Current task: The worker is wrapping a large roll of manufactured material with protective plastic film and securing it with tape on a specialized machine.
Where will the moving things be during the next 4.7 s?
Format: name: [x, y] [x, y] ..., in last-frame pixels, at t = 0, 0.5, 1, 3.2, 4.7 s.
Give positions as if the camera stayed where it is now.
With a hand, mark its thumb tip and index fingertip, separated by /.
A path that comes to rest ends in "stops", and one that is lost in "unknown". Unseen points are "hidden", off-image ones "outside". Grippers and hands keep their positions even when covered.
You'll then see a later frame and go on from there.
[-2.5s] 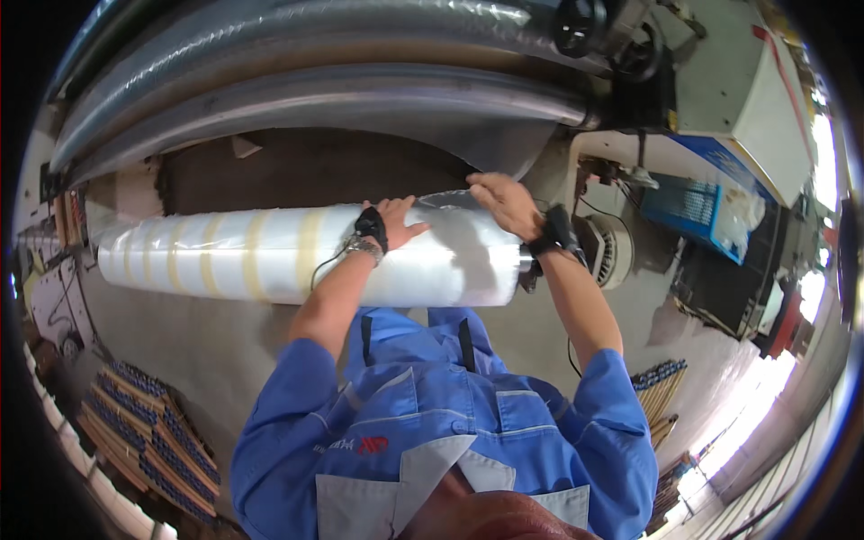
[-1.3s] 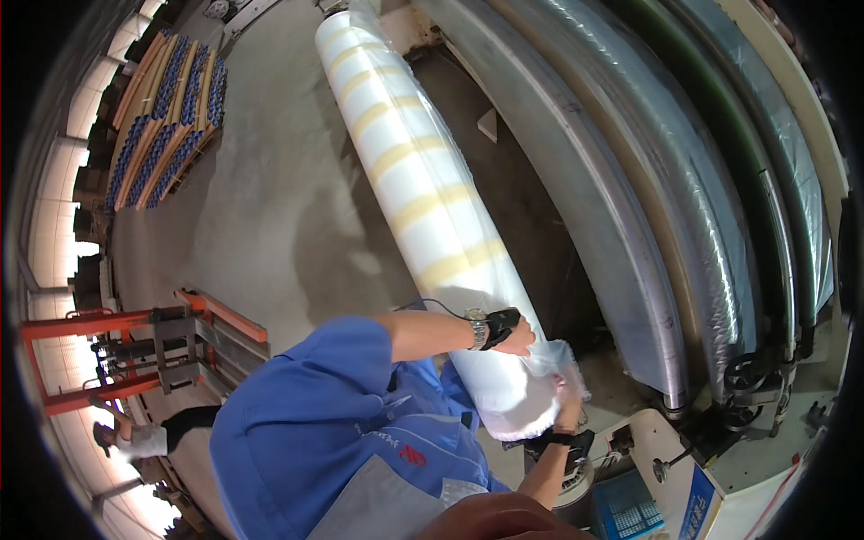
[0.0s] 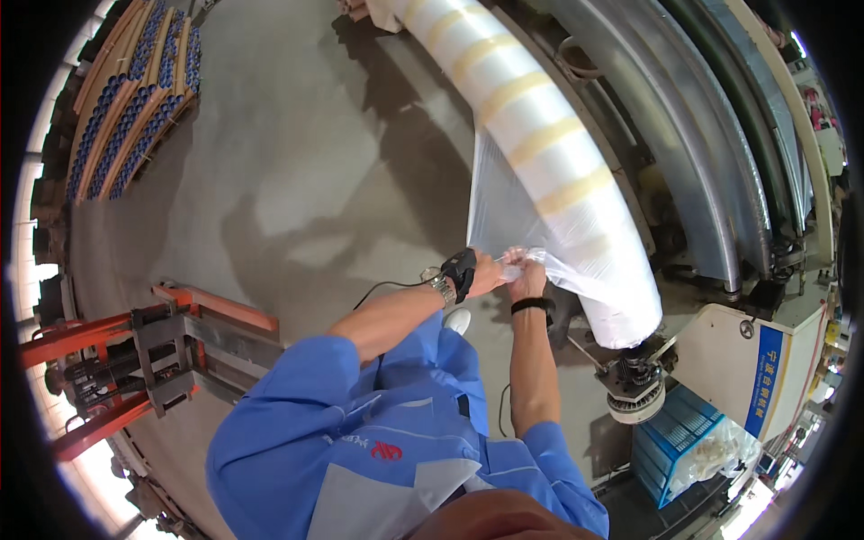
large white film roll with yellow stripes: [547, 155] [520, 117] [502, 101] [471, 79] [446, 46]
clear plastic film sheet: [513, 223] [525, 224] [468, 172] [331, 153] [360, 151]
left hand: [506, 286]/[489, 278] [428, 143]/[422, 151] [421, 91]/[418, 95] [203, 175]/[205, 179] [344, 84]/[357, 96]
right hand: [523, 259]/[518, 255] [570, 286]/[570, 284] [572, 334]/[573, 334] [286, 222]/[283, 218] [279, 236]/[290, 235]

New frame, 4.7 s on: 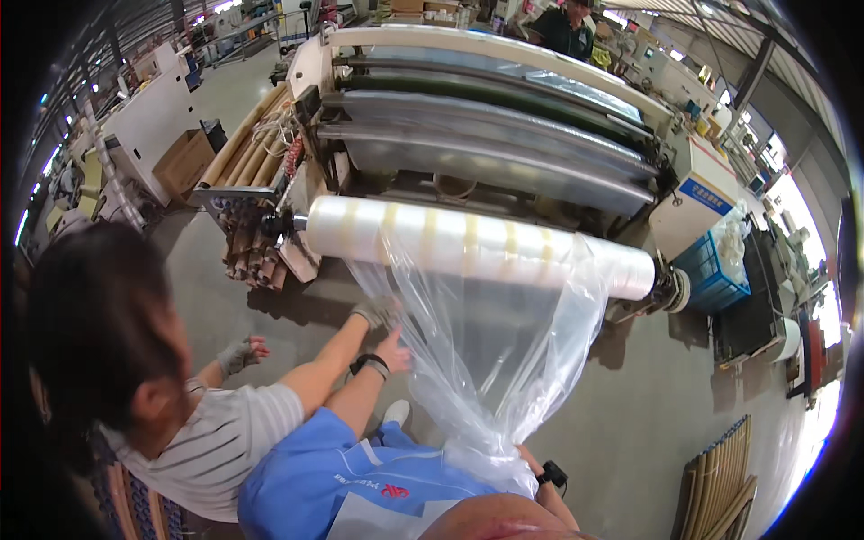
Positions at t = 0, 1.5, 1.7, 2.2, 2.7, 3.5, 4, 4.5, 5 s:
large white film roll with yellow stripes: [478, 250] [571, 249] [566, 247] [533, 267] [553, 244] [556, 265] [552, 260] [579, 267] [569, 264]
clear plastic film sheet: [483, 358] [559, 305] [555, 301] [544, 304] [552, 330] [549, 367] [514, 377] [556, 359] [550, 381]
left hand: [398, 333]/[404, 335] [592, 339]/[583, 340] [580, 356]/[574, 358] [562, 342]/[558, 345] [599, 377]/[588, 372] [623, 445]/[619, 445] [637, 363]/[617, 337] [582, 440]/[583, 437] [609, 484]/[607, 487]
right hand: [501, 449]/[497, 445] [633, 327]/[621, 331] [623, 266]/[615, 266] [590, 288]/[583, 308] [595, 294]/[594, 294] [623, 294]/[623, 296] [612, 452]/[606, 450] [634, 352]/[614, 364] [618, 300]/[615, 300]

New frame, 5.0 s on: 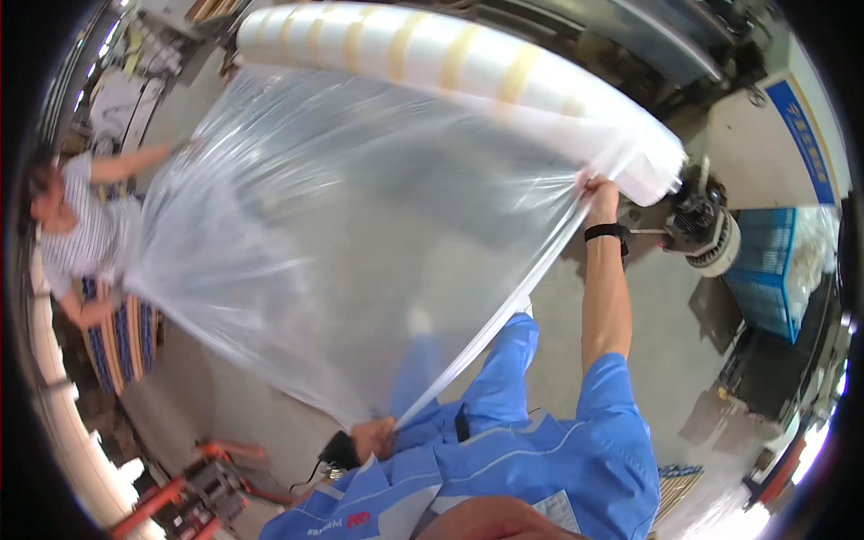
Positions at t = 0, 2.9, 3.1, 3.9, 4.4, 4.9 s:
large white film roll with yellow stripes: [459, 67] [528, 89] [514, 85] [516, 91] [513, 87] [511, 84]
clear plastic film sheet: [358, 236] [399, 267] [382, 266] [405, 264] [374, 231] [378, 270]
left hand: [390, 434]/[392, 434] [542, 334]/[538, 266] [504, 303]/[497, 287] [412, 397]/[398, 359] [383, 369]/[385, 364] [349, 491]/[346, 479]
right hand: [584, 174]/[578, 172] [432, 403]/[432, 407] [407, 467]/[403, 458] [472, 334]/[468, 338] [543, 330]/[510, 318] [532, 227]/[532, 227]

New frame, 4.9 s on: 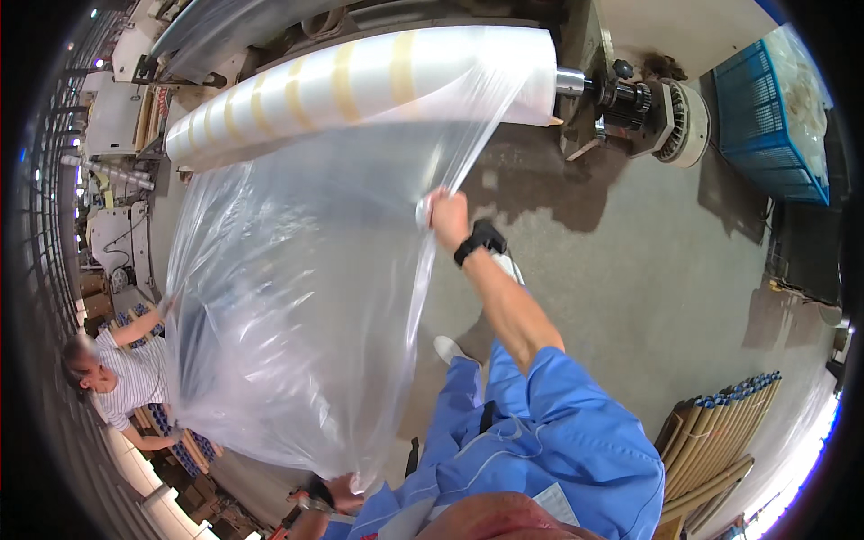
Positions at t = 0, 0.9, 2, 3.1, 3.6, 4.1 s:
large white film roll with yellow stripes: [351, 82] [361, 85] [362, 81] [361, 93] [361, 85] [395, 80]
clear plastic film sheet: [308, 290] [320, 283] [322, 277] [332, 288] [307, 264] [314, 203]
left hand: [357, 486]/[355, 476] [380, 435]/[381, 439] [407, 388]/[404, 389] [437, 384]/[434, 384] [372, 341]/[351, 316] [453, 198]/[436, 160]
right hand: [439, 200]/[434, 201] [533, 225]/[481, 225] [519, 264]/[475, 270] [450, 414]/[443, 412] [518, 204]/[531, 202] [489, 161]/[485, 155]

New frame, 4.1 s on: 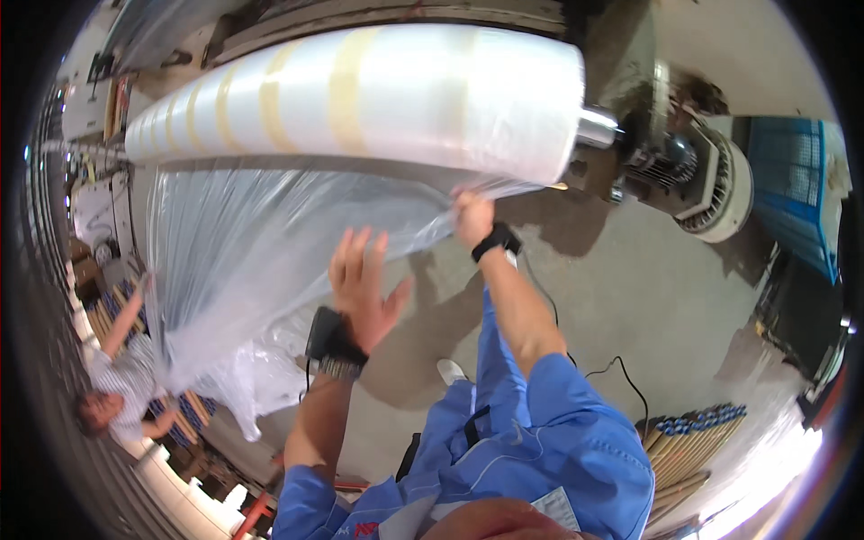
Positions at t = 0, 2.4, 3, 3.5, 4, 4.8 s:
large white film roll with yellow stripes: [348, 94] [313, 98] [248, 144] [195, 207] [261, 150] [310, 103]
clear plastic film sheet: [263, 250] [289, 291] [271, 319] [241, 336] [296, 299] [254, 284]
left hand: [408, 284]/[386, 240] [326, 474]/[324, 474] [383, 483]/[381, 480] [437, 346]/[387, 301] [355, 474]/[355, 475] [346, 400]/[303, 357]
right hand: [466, 196]/[462, 187] [482, 325]/[436, 314] [454, 156]/[447, 155] [408, 404]/[400, 400] [470, 361]/[440, 345] [401, 317]/[401, 318]

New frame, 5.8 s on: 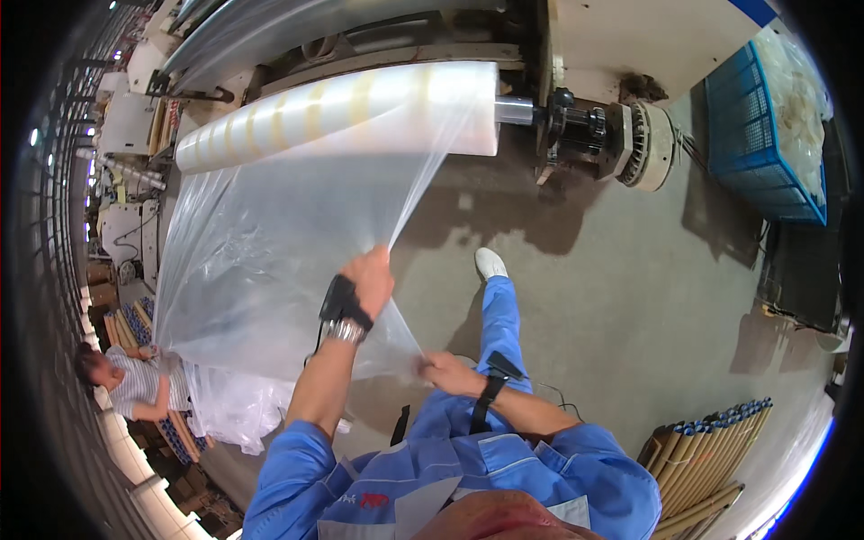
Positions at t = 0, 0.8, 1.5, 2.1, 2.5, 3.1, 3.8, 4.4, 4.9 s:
large white film roll with yellow stripes: [332, 113] [312, 131] [340, 118] [326, 124] [318, 134] [312, 137] [321, 123] [318, 133] [320, 126]
clear plastic film sheet: [277, 263] [278, 319] [299, 282] [297, 315] [303, 324] [270, 312] [290, 318] [273, 305] [297, 299]
left hand: [381, 266]/[379, 266] [361, 523]/[353, 515] [326, 411]/[323, 416] [366, 477]/[367, 480] [374, 494]/[369, 490] [380, 289]/[377, 284] [354, 496]/[349, 492] [386, 286]/[379, 282] [369, 435]/[367, 437]
right hand: [426, 362]/[417, 358] [382, 279]/[381, 295] [402, 428]/[383, 408] [442, 194]/[436, 177] [426, 262]/[419, 263] [384, 449]/[374, 447] [413, 240]/[410, 247] [366, 451]/[373, 452] [462, 189]/[430, 200]

